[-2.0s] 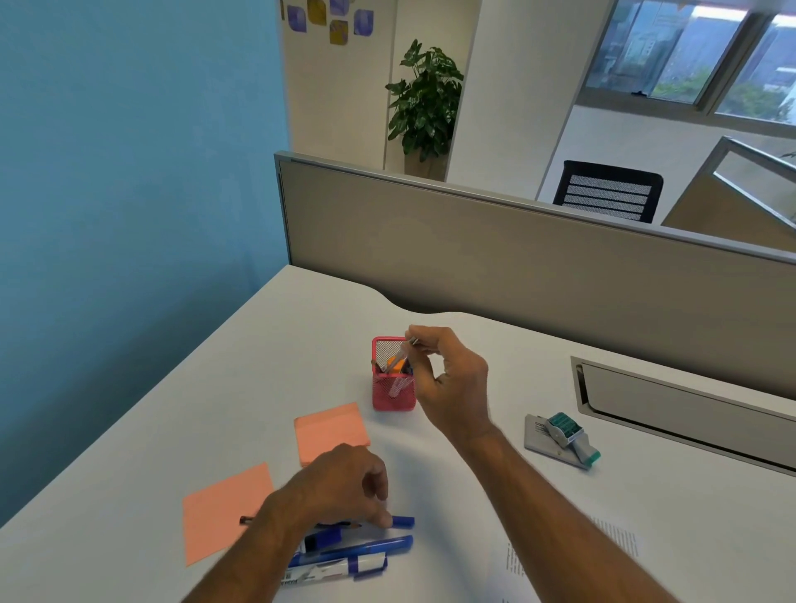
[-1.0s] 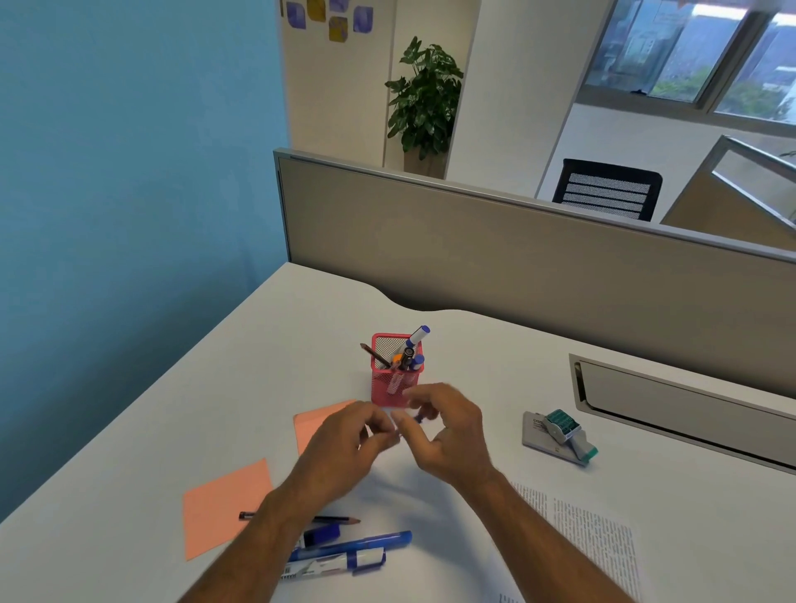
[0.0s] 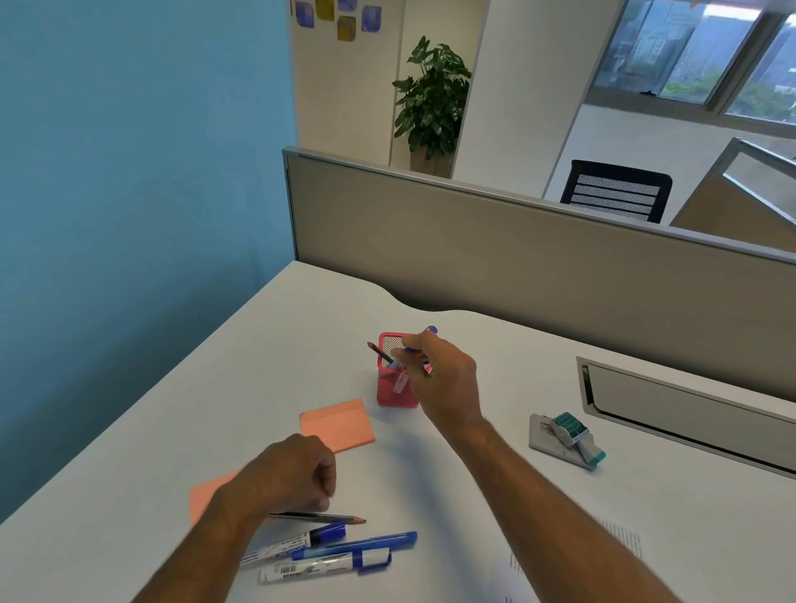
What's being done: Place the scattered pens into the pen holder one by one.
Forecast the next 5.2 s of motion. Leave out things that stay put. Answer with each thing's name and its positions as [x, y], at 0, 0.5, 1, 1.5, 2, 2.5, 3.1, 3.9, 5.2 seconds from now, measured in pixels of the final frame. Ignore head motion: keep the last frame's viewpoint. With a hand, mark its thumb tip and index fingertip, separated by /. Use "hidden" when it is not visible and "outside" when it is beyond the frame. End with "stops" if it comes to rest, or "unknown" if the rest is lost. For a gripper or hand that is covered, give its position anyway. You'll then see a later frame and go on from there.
dark pencil: [307, 517] [308, 517] [352, 463] [404, 398] [410, 359] [398, 363] hidden hidden hidden
marker with dark blue cap: [296, 543] [296, 543] [296, 543] [296, 543] [292, 544] [336, 478] [402, 404] [396, 362] hidden
translucent blue pen: [356, 546] [356, 546] [356, 546] [356, 546] [356, 546] [356, 546] [356, 546] [387, 523] [464, 326]
left hand: [327, 505]/[331, 496] [329, 514]/[333, 503] [361, 463]/[359, 458] [382, 464]/[363, 446] [333, 555]/[332, 523] [360, 479]/[352, 464] [404, 447]/[381, 422] [394, 527]/[388, 513] [393, 548]/[376, 505]
right hand: [401, 350]/[406, 345] [403, 357]/[403, 346] [395, 421]/[402, 405] [429, 396]/[435, 379] [423, 355]/[424, 352] [403, 371]/[408, 357] [409, 396]/[421, 374] [393, 368]/[404, 354] [486, 313]/[495, 303]

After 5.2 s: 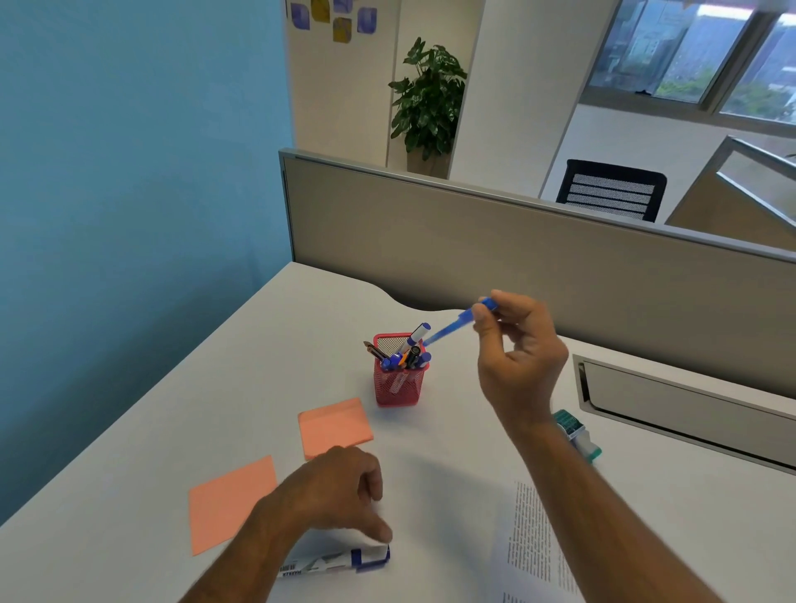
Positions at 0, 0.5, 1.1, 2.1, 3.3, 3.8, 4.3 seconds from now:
translucent blue pen: [458, 323] [426, 349] hidden hidden hidden hidden hidden
white marker with blue clip: [328, 564] [331, 563] [345, 554] [405, 405] [410, 352] [405, 358] hidden
orange sticky note pad: [335, 428] [335, 428] [335, 428] [335, 428] [337, 428] [344, 426] [382, 416]
left hand: [391, 545]/[375, 503] [374, 564]/[366, 534] [383, 542]/[374, 514] [391, 419]/[374, 395] [324, 433]/[321, 416] [328, 422]/[331, 415] [366, 419]/[366, 414]
right hand: [481, 311]/[490, 301] [428, 344]/[431, 337] [426, 359]/[427, 346] [416, 390]/[424, 367] [407, 346]/[413, 333] [399, 354]/[403, 346] [387, 408]/[388, 381]

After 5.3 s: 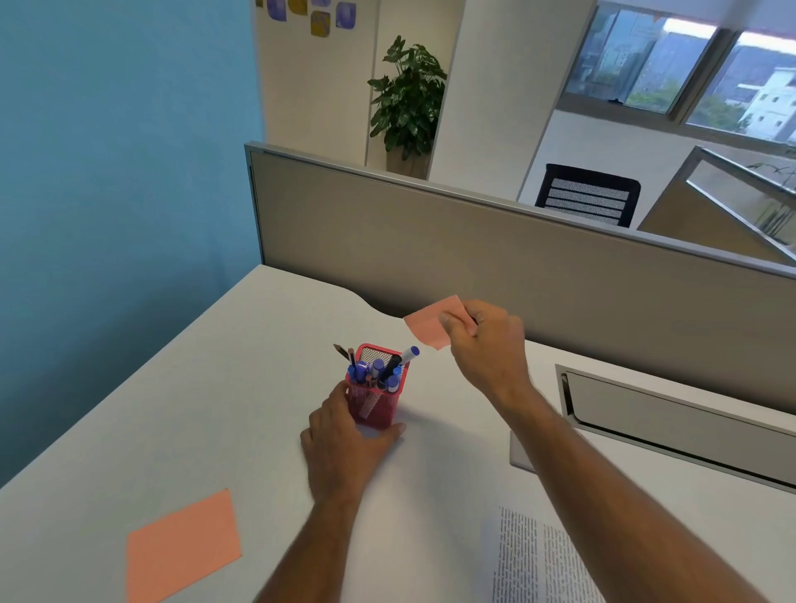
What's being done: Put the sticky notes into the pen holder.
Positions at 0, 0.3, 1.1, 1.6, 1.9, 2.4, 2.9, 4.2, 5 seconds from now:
orange sticky note pad: [437, 322] [410, 338] [388, 341] [383, 346] [385, 354] stops
orange sticky note sheet: [183, 546] [183, 546] [183, 546] [183, 546] [183, 546] [183, 546] [183, 546] [183, 546] [209, 560]
left hand: [407, 425]/[346, 385] [398, 421]/[349, 392] [397, 420]/[351, 392] [397, 419]/[350, 391] [397, 421]/[349, 391] [398, 420]/[351, 389] [398, 419]/[351, 390] [287, 465]/[255, 447] [251, 545]/[233, 509]
right hand: [450, 311]/[451, 322] [417, 322]/[418, 327] [406, 339]/[389, 318] [397, 352]/[382, 329] [395, 350]/[389, 343] [395, 362]/[382, 331] [397, 362]/[394, 350] [396, 508]/[429, 448] [397, 508]/[428, 450]

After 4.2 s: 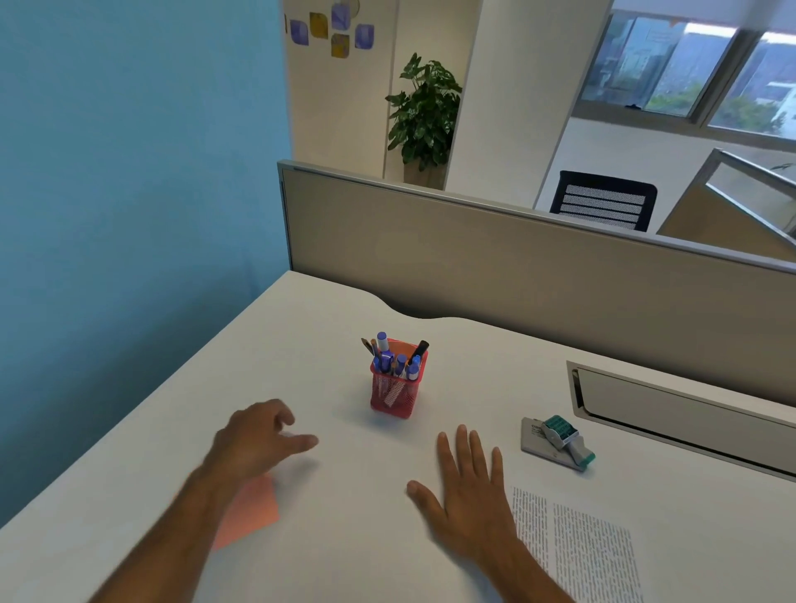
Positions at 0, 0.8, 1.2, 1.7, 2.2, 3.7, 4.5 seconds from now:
orange sticky note sheet: [246, 512] [255, 516] [363, 465] [407, 428] [411, 366] [394, 378] [394, 383]
left hand: [318, 442]/[291, 427] [289, 507]/[273, 478] [367, 443]/[367, 445] [386, 404]/[380, 401] [425, 401]/[375, 376] [421, 397]/[372, 374] [412, 403]/[370, 377]
right hand: [415, 481]/[445, 432] [416, 481]/[444, 433] [412, 465]/[435, 425] [416, 414]/[412, 404] [409, 349]/[422, 368] [400, 364]/[398, 355] [406, 404]/[407, 382]

